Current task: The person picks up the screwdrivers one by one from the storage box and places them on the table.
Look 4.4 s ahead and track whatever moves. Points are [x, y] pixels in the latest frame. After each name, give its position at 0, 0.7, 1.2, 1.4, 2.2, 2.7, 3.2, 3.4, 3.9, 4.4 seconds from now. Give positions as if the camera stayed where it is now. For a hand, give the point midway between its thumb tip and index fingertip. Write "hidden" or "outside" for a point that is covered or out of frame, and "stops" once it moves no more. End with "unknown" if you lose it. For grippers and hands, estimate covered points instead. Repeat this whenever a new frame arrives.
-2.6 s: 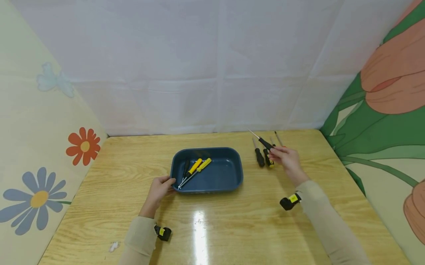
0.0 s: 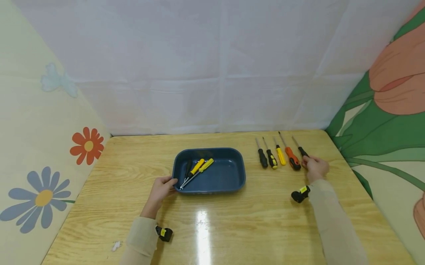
right hand: [310, 157] [308, 158] [308, 160] [308, 159] [315, 150] [308, 144] [295, 142] [290, 141] [278, 139] [263, 130]

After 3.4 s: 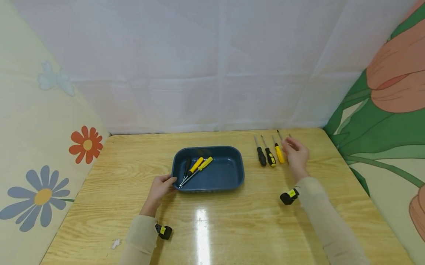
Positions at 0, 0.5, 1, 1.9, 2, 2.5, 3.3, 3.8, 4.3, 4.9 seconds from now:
right hand: [288, 139] [276, 137] [262, 128] [233, 134] [230, 136] [215, 145] [208, 157] [210, 160] [213, 162] [212, 166]

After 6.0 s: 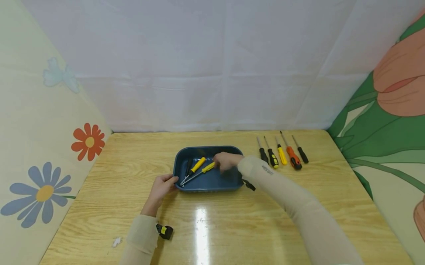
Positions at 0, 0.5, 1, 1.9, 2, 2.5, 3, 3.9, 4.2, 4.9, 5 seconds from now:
long yellow screwdriver: [203, 172] [204, 172] [204, 172] [204, 170] [205, 170] [205, 170] [211, 168] [220, 160] [224, 158] [239, 149] [241, 148]
right hand: [219, 171] [218, 168] [216, 166] [217, 165] [217, 164] [217, 163] [223, 162] [234, 157] [239, 156] [257, 149] [258, 148]

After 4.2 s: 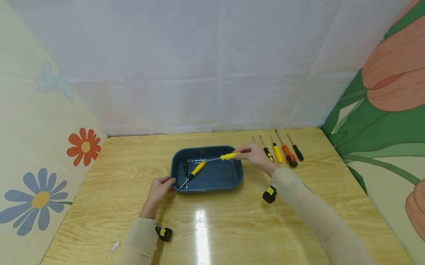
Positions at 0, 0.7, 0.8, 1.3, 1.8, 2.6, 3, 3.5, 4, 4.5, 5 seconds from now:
long yellow screwdriver: [221, 158] [236, 148] [237, 147] [250, 143] [263, 142] [281, 140] [294, 139] [305, 142] [308, 145] [306, 147] [305, 149]
right hand: [236, 155] [252, 148] [254, 147] [267, 145] [281, 145] [298, 145] [309, 147] [319, 150] [318, 153] [317, 155] [316, 158]

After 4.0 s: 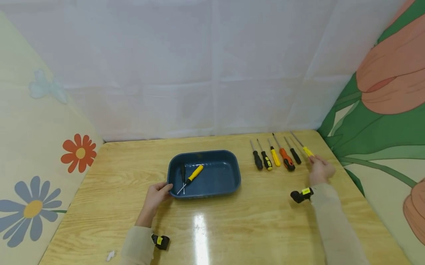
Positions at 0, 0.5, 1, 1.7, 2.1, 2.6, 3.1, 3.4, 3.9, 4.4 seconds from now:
right hand: [315, 155] [315, 157] [313, 160] [312, 160] [312, 159] [317, 156] [312, 144] [301, 138] [281, 128] [255, 125]

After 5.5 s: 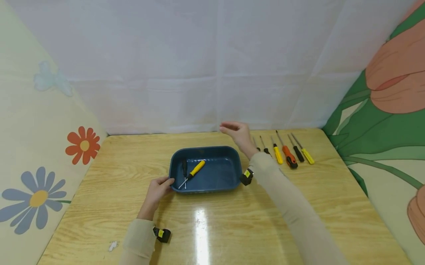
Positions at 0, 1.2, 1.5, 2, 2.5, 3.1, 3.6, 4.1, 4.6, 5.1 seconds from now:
yellow screwdriver with black collar: [192, 174] [192, 174] [192, 174] [192, 174] [192, 174] [192, 174] [192, 174] [194, 172] [198, 168] [203, 160]
right hand: [222, 126] [198, 156] [197, 160] [201, 165] [202, 166] [202, 167] [202, 164] [205, 161] [209, 158] [217, 153]

